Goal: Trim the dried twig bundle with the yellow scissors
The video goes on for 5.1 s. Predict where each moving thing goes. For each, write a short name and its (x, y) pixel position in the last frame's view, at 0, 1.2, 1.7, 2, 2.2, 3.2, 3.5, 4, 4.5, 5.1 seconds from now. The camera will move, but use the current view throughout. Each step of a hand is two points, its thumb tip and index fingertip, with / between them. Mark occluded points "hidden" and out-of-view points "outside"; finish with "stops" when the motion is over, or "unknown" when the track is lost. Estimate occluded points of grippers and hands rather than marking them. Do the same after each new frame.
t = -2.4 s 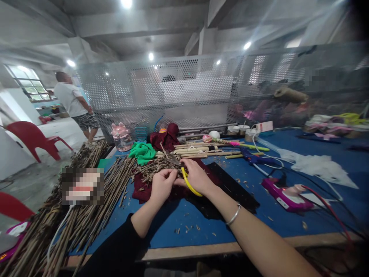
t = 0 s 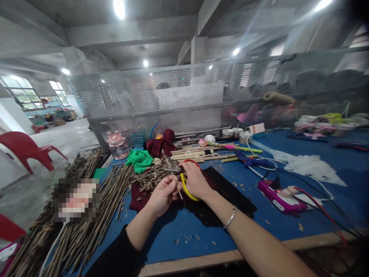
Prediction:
yellow-handled scissors: (182, 175) (183, 179) (184, 178) (184, 177) (184, 177) (183, 177) (183, 178) (182, 181) (186, 175) (190, 169)
thin dried twig: (172, 175) (156, 156) (162, 158) (160, 157) (160, 157) (164, 159) (163, 162) (162, 167) (165, 173) hidden
left hand: (177, 181)/(178, 182) (166, 173)/(163, 173) (162, 173)/(158, 170) (162, 171)/(157, 171) (163, 172)/(157, 171) (167, 174)/(160, 172) (166, 174)/(160, 173) (166, 176)/(158, 174) (163, 174)/(162, 177) (168, 171)/(165, 173)
right hand: (181, 179)/(178, 166) (180, 185)/(178, 171) (184, 179)/(179, 171) (185, 178)/(180, 169) (185, 178)/(180, 169) (184, 177)/(179, 171) (184, 178)/(179, 173) (185, 182)/(178, 179) (187, 177)/(182, 171) (186, 170)/(187, 164)

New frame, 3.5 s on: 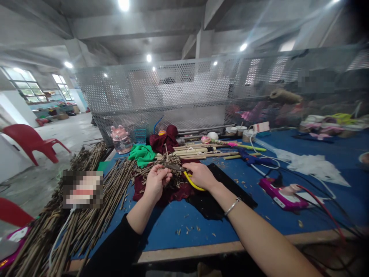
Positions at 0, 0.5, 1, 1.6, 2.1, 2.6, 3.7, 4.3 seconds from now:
yellow-handled scissors: (185, 173) (184, 176) (188, 171) (192, 165) (192, 164) (191, 168) stops
thin dried twig: (167, 156) (166, 162) (168, 168) hidden hidden hidden hidden hidden
thin dried twig: hidden hidden hidden hidden (173, 161) (171, 165) (176, 160) (175, 168)
left hand: (170, 169)/(163, 167) (169, 170)/(160, 169) (166, 169)/(165, 172) (170, 166)/(167, 167) (177, 160)/(176, 161) (167, 157)/(168, 157) (165, 161)/(168, 163) (169, 163)/(169, 163)
right hand: (187, 173)/(181, 168) (187, 177)/(181, 174) (189, 172)/(184, 166) (188, 166)/(189, 160) (186, 165)/(186, 159) (182, 173)/(182, 170) (182, 171)/(182, 167) (184, 171)/(188, 164)

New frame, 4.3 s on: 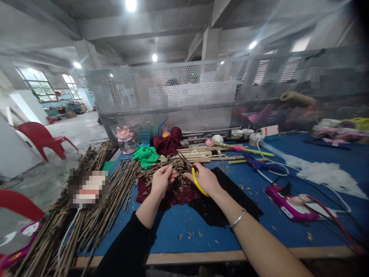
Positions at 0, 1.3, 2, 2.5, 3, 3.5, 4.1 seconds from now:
yellow-handled scissors: (193, 172) (185, 181) (185, 179) (185, 179) (185, 180) (192, 176) (195, 175)
left hand: (173, 167)/(173, 166) (178, 175)/(179, 175) (177, 172)/(175, 173) (177, 173)/(174, 172) (174, 173)/(169, 175) (177, 173)/(174, 177) (183, 181)/(182, 183)
right hand: (188, 174)/(191, 168) (180, 191)/(181, 175) (179, 188)/(182, 174) (179, 188)/(183, 176) (179, 187)/(183, 177) (195, 178)/(191, 174) (198, 177)/(194, 172)

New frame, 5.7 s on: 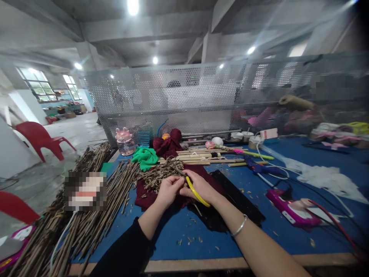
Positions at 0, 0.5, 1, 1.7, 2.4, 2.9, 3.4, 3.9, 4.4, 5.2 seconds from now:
thin dried twig: (192, 200) (191, 201) (191, 201) (189, 200) (188, 200) (188, 199) (184, 199) (187, 200) (186, 198) (186, 196)
left hand: (185, 179)/(186, 182) (183, 179)/(185, 182) (184, 180)/(185, 184) (183, 180)/(183, 186) (180, 179)/(182, 185) (179, 179)/(181, 185) (178, 177)/(179, 182) (185, 180)/(185, 186) (183, 179)/(184, 184) (181, 178)/(182, 180)
right hand: (179, 193)/(180, 173) (177, 189)/(180, 178) (178, 189)/(181, 175) (178, 190)/(183, 180) (177, 190)/(182, 179) (177, 187)/(183, 181) (178, 189)/(183, 180) stops

